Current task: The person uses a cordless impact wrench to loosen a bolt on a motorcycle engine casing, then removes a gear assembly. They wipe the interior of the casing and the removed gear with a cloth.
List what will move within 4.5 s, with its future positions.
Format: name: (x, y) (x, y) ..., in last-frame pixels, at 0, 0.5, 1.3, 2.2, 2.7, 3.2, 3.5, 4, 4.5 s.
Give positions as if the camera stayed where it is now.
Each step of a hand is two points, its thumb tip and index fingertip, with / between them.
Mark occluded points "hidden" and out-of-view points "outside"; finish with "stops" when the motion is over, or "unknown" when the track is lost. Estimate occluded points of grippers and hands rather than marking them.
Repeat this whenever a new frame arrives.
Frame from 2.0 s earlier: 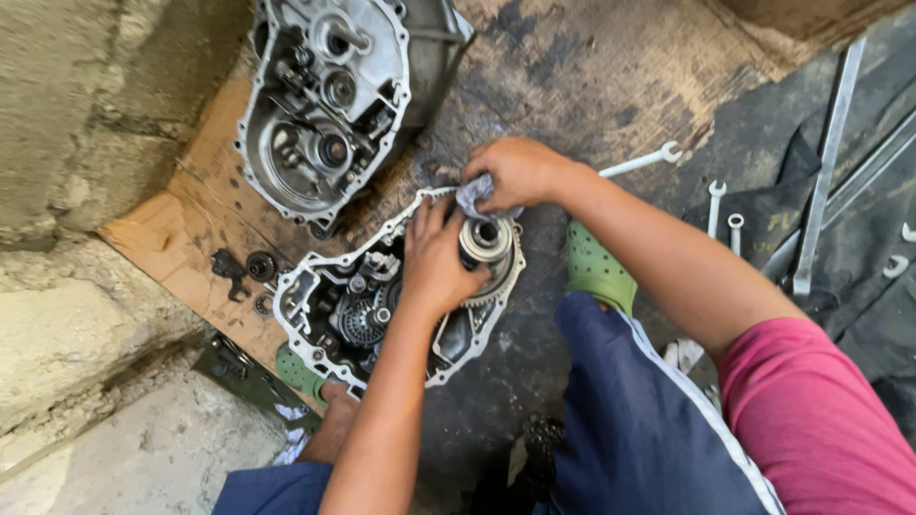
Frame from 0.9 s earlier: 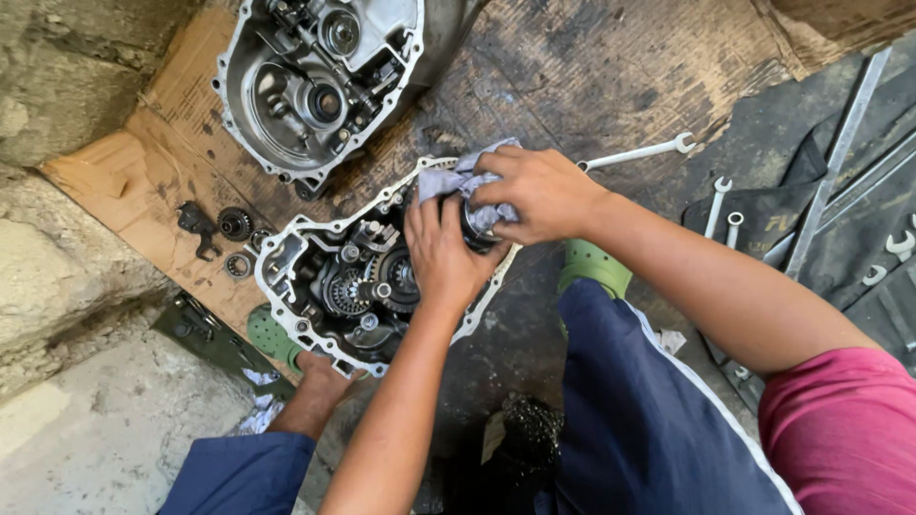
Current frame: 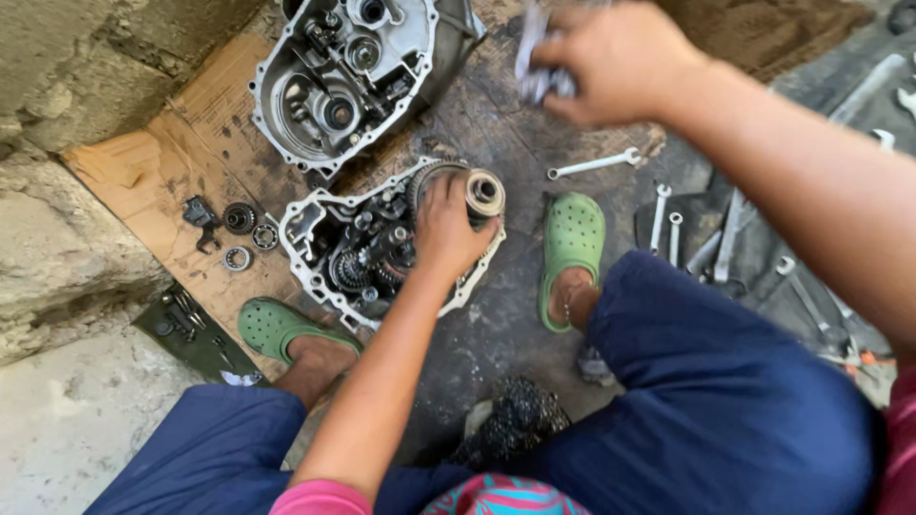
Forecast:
pale lavender cloth rag: (538, 60) (469, 153) (505, 154) (267, 138) (266, 139) (255, 125) (248, 116) (246, 115) (262, 106)
open metal casing half with gears: (389, 243) (392, 247) (377, 251) (309, 254) (322, 246) (321, 238) (316, 233) (312, 228) (317, 223)
left hand: (495, 219)/(465, 170) (440, 202)/(427, 216) (415, 212)/(419, 229) (319, 278)/(337, 301) (326, 271)/(340, 296) (319, 256)/(335, 281) (314, 248)/(331, 273) (317, 234)/(331, 262) (320, 227)/(336, 250)
right hand: (550, 106)/(539, 68) (456, 173)/(476, 146) (531, 144)/(501, 132) (271, 107)/(266, 115) (269, 106)/(266, 114) unknown

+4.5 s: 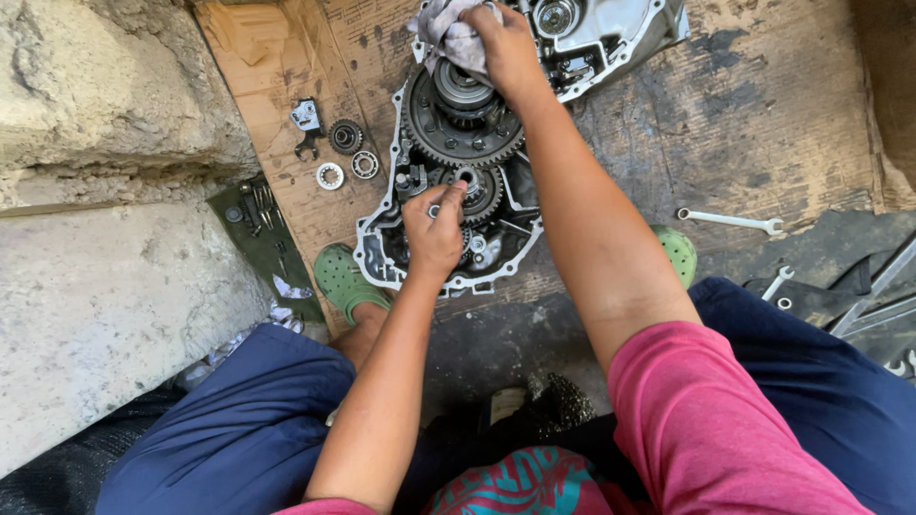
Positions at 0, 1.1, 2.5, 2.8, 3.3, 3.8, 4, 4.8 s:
pale lavender cloth rag: (454, 33) (561, 98) (445, 266) (401, 241) (381, 218) (300, 181) (221, 161) (411, 100)
open metal casing half with gears: (455, 177) (463, 173) (436, 177) (434, 175) (443, 161) (341, 257) (341, 257) (471, 181)
left hand: (461, 185)/(464, 212) (459, 173)/(462, 199) (346, 134)/(339, 144) (226, 203)/(223, 201) (210, 200)/(197, 197) (256, 176)/(263, 144) (221, 165)/(245, 137) (415, 99)/(401, 77)
right hand: outside/(450, 2) (564, 70)/(595, 48) (445, 257)/(469, 231) (405, 278)/(398, 255) (382, 222)/(388, 200) (290, 181)/(305, 145) (265, 173)/(270, 134) (483, 197)/(473, 228)

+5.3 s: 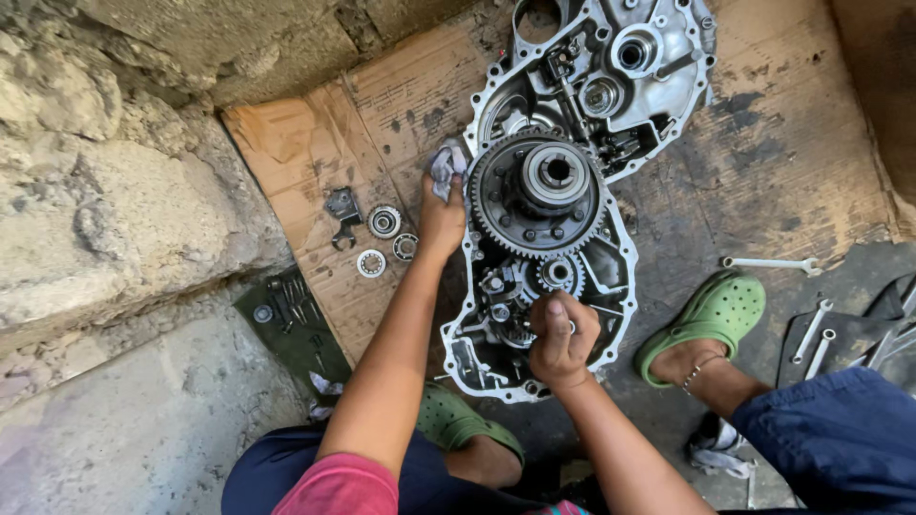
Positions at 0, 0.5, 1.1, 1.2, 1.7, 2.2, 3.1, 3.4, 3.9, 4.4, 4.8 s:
pale lavender cloth rag: (447, 166) (445, 228) (398, 269) (422, 289) (533, 263) (531, 250) (613, 283) (532, 272) (556, 262) (533, 274) (599, 241)
left hand: (459, 173)/(443, 159) (457, 235)/(454, 218) (406, 262)/(402, 259) (432, 277)/(421, 259) (569, 290)/(519, 251) (550, 273)/(533, 242) (444, 253)/(420, 244) (458, 280)/(450, 282) stops
right hand: (558, 300)/(549, 329) (540, 283)/(534, 284) (570, 258)/(529, 262) (660, 249)/(590, 226) (708, 281)/(633, 276) (749, 275)/(675, 269) (598, 298)/(581, 275) (496, 284)/(509, 272) (555, 267)/(561, 249) (499, 291)/(512, 271) (606, 236)/(606, 202)

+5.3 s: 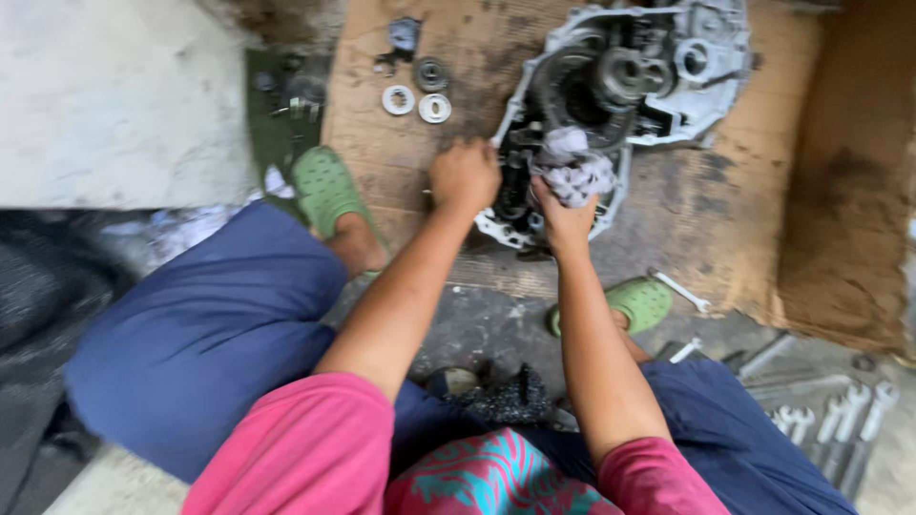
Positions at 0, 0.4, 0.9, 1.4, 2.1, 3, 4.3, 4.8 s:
pale lavender cloth rag: (572, 167) (587, 153) (593, 166) (604, 226) (561, 199) (555, 132) (652, 131) (597, 160)
left hand: (490, 144)/(480, 153) (494, 140)/(481, 153) (441, 119)/(422, 123) (334, 97)/(276, 78) (319, 196)/(297, 203) (325, 216)/(314, 215) (538, 185)/(516, 138) (536, 188)/(514, 138)
right hand: (553, 172)/(577, 158) (558, 151)/(583, 141) (566, 177)/(578, 166) (558, 239)/(573, 230) (534, 215)/(560, 191) (543, 144)/(565, 132) (652, 116)/(645, 115) (607, 181)/(614, 145)

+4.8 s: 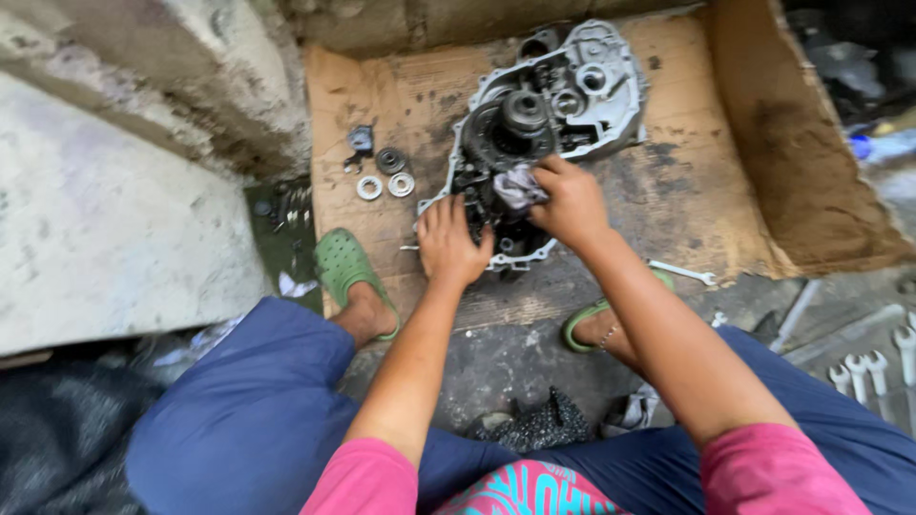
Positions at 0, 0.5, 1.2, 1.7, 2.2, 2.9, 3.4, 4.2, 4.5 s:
pale lavender cloth rag: (520, 187) (531, 167) (492, 195) (658, 63) (554, 264) (545, 279) (485, 300) (504, 317) (518, 300)
left hand: (488, 227)/(456, 194) (486, 228)/(455, 196) (489, 232)/(458, 190) (485, 229)/(457, 191) (550, 292)/(542, 231) (491, 302)/(502, 261) (480, 307)/(479, 282) (509, 316)/(495, 285) (515, 283)/(514, 269)
right hand: (535, 201)/(527, 172) (530, 161)/(525, 155) (468, 171)/(482, 167) (720, 19)/(698, 19) (557, 239)/(565, 232) (605, 219)/(598, 231) (508, 300)/(507, 291) (536, 289)/(534, 275) (546, 270)/(541, 259)

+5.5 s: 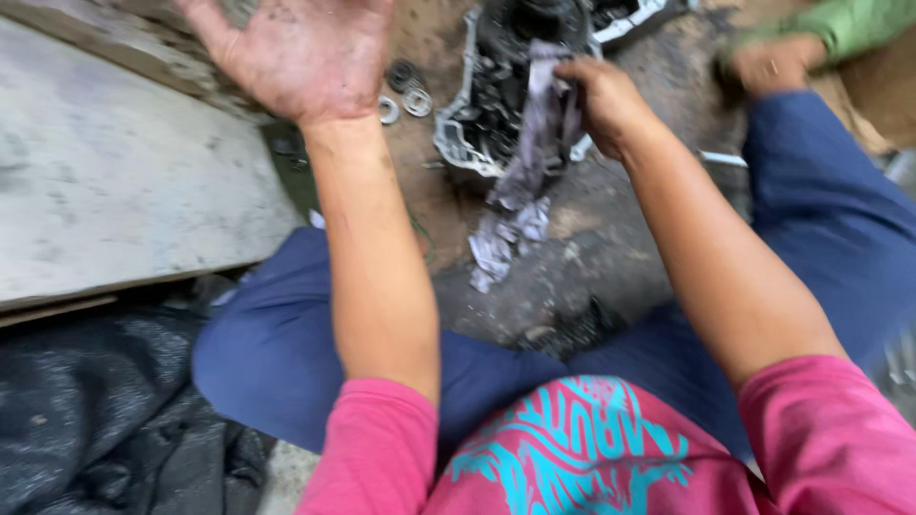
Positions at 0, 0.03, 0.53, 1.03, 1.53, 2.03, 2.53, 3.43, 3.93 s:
pale lavender cloth rag: (527, 172) (522, 165) (546, 182) (612, 115) (574, 170) stops
right hand: (558, 67)/(547, 67) (553, 64)/(541, 63) (619, 76)/(592, 68) outside (556, 93)/(545, 87) (510, 122)/(512, 115) (521, 115)/(522, 104) (555, 95)/(549, 79) (526, 109)/(529, 96)

